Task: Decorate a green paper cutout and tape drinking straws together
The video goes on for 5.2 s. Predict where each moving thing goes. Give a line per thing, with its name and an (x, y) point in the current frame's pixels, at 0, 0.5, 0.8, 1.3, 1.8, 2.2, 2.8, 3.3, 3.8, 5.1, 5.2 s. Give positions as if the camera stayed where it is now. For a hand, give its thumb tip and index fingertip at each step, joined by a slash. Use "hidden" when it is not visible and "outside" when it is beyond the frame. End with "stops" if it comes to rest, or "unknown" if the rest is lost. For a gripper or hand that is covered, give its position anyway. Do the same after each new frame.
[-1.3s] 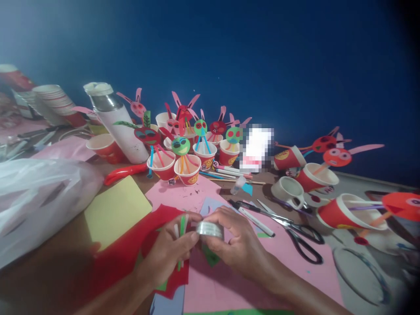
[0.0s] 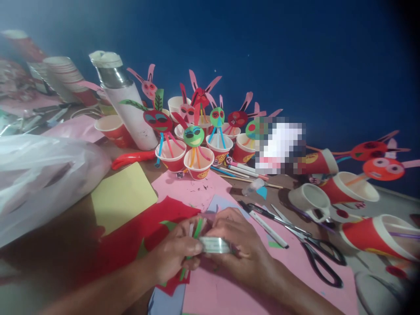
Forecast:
roll of clear tape: (215, 245) (210, 245) (213, 250) (213, 246) (212, 249) (213, 256) (216, 262) (215, 265) (213, 260) (216, 250) (217, 250)
green and pink drinking straws: (192, 241) (189, 240) (192, 246) (190, 245) (190, 246) (192, 248) (191, 253) (190, 252) (192, 250) (189, 248) (189, 247)
left hand: (206, 246)/(205, 235) (200, 245)/(201, 240) (205, 253)/(204, 236) (203, 250)/(204, 239) (203, 255)/(202, 241) (204, 261)/(204, 248) (199, 267)/(203, 252) (203, 267)/(205, 256) (200, 268)/(205, 250) (203, 259)/(209, 247) (204, 259)/(208, 249)
right hand: (205, 249)/(207, 249) (201, 256)/(206, 246) (203, 256)/(207, 255) (213, 248)/(211, 252) (205, 250)/(207, 253) (202, 261)/(208, 264) (207, 268)/(209, 273) (206, 276)/(205, 272) (205, 263)/(205, 269) (214, 267)/(209, 259) (214, 263)/(208, 256)

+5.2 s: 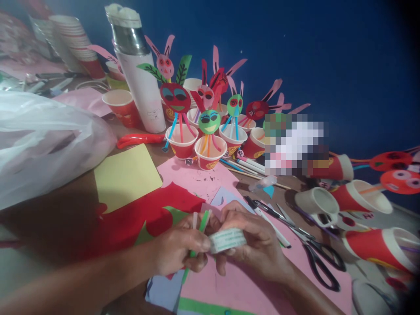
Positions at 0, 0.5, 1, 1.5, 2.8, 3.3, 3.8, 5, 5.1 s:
roll of clear tape: (227, 241) (223, 249) (219, 245) (222, 237) (229, 234) (229, 237) (225, 239) stops
green and pink drinking straws: (197, 234) (200, 239) (200, 235) (201, 232) (204, 230) (205, 232) stops
left hand: (214, 248)/(216, 238) (214, 251)/(217, 242) (205, 249)/(211, 238) (205, 249)/(217, 237) (216, 230)/(222, 222) (218, 230)/(224, 224) (220, 236)/(223, 222) (213, 244)/(222, 222) (211, 240)/(223, 221)
right hand: (225, 253)/(217, 246) (213, 255)/(213, 256) (212, 249)/(209, 249) (215, 239)/(216, 243) (222, 247)/(223, 234) (219, 251)/(222, 237) (212, 243)/(221, 242) (209, 248)/(220, 245) (210, 249)/(221, 243)

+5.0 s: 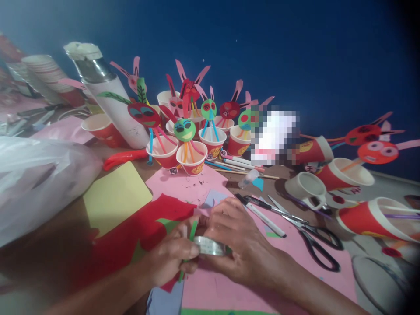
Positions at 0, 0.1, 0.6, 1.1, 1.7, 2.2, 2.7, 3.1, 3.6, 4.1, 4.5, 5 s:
roll of clear tape: (211, 247) (208, 245) (211, 245) (211, 242) (206, 241) (206, 244) (205, 244) (205, 242) (207, 240) (204, 239) (205, 240) (206, 247)
green and pink drinking straws: (190, 242) (187, 241) (189, 243) (188, 241) (180, 241) (182, 241) (181, 243) (181, 242) (182, 241) (176, 238) (179, 236) (183, 238)
left hand: (199, 250)/(210, 225) (196, 246)/(210, 224) (198, 247)/(209, 226) (200, 247)/(215, 221) (195, 245)/(205, 233) (198, 248)/(200, 244) (195, 248)/(203, 243) (197, 248)/(202, 241) (195, 240)/(204, 233) (193, 240)/(202, 226) (200, 246)/(203, 237) (211, 247)/(199, 247)
right hand: (197, 255)/(208, 249) (195, 256)/(206, 248) (201, 251)/(208, 249) (206, 243)/(203, 242) (204, 245)/(200, 244) (200, 249)/(196, 254) (200, 251)/(198, 254) (201, 248)/(200, 252) (204, 246)/(198, 244) (209, 252)/(199, 229) (221, 235)/(208, 230) (224, 246)/(219, 252)

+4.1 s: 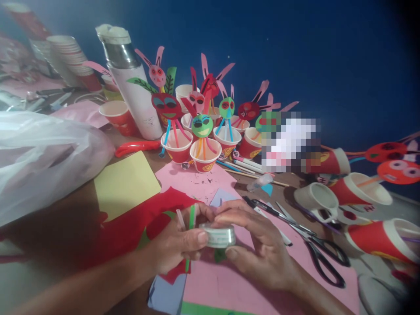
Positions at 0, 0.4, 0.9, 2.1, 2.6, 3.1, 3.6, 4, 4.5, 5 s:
roll of clear tape: (217, 236) (219, 238) (217, 244) (218, 240) (220, 240) (220, 235) (220, 239) (222, 240) (222, 242) (221, 227)
left hand: (208, 235)/(213, 223) (215, 242)/(214, 234) (224, 244)/(208, 243) (222, 238)/(209, 239) (218, 237)/(211, 237) (213, 231)/(209, 235) (214, 237)/(213, 239) (218, 240)/(215, 239) (215, 239)/(214, 240) (208, 223)/(212, 226)
right hand: (221, 249)/(214, 226) (234, 234)/(222, 228) (235, 245)/(231, 251) (233, 240)/(231, 243) (240, 242)/(232, 244) (233, 246)/(229, 234) (231, 249)/(231, 238) (235, 251)/(234, 241) (239, 251)/(231, 243) (226, 235)/(221, 226)

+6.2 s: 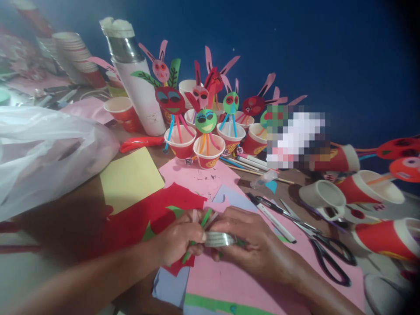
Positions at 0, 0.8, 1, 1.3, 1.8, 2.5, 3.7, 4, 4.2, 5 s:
roll of clear tape: (220, 239) (221, 232) (224, 228) (227, 231) (217, 215) (215, 214) stops
green and pink drinking straws: (198, 230) (198, 228) (197, 227) (194, 226) (192, 220) (196, 224) (196, 217) stops
left hand: (205, 242)/(214, 238) (206, 236)/(214, 231) (210, 232)/(216, 232) (216, 236)/(222, 232) (218, 234)/(212, 225) (216, 231)/(213, 225) (214, 220)/(214, 217) (212, 218)/(214, 211) (213, 218)/(214, 214) (213, 221)/(210, 223)
right hand: (213, 248)/(212, 250) (219, 238)/(211, 241) (221, 233)/(213, 238) (230, 237)/(220, 231) (236, 221)/(231, 209) (234, 218)/(232, 225) (234, 211)/(231, 214) (235, 208)/(228, 207) (229, 213)/(225, 212) (232, 213)/(229, 218)

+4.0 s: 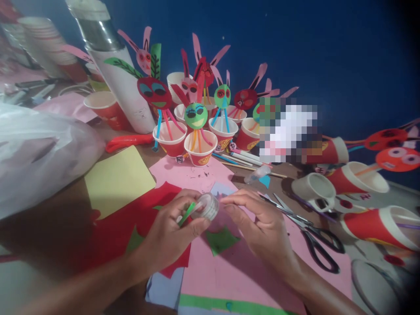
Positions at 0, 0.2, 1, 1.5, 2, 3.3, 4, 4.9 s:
roll of clear tape: (206, 208) (205, 208) (207, 211) (209, 215) (214, 213) (227, 214) hidden hidden
green and pink drinking straws: (186, 215) (187, 215) (190, 216) (193, 215) (193, 216) (188, 230) (206, 242) (197, 230)
left hand: (205, 217)/(206, 211) (206, 218)/(206, 213) (205, 221)/(203, 223) (211, 228)/(207, 226) (214, 227)/(209, 224) (209, 206)/(210, 216) (235, 243)/(216, 249) (215, 211)/(219, 226)
right hand: (227, 206)/(221, 206) (222, 212)/(217, 211) (224, 212)/(221, 217) (230, 213)/(230, 224) (242, 213)/(244, 224) (245, 212)/(246, 221) (229, 240)/(232, 250) (233, 228)/(235, 234)

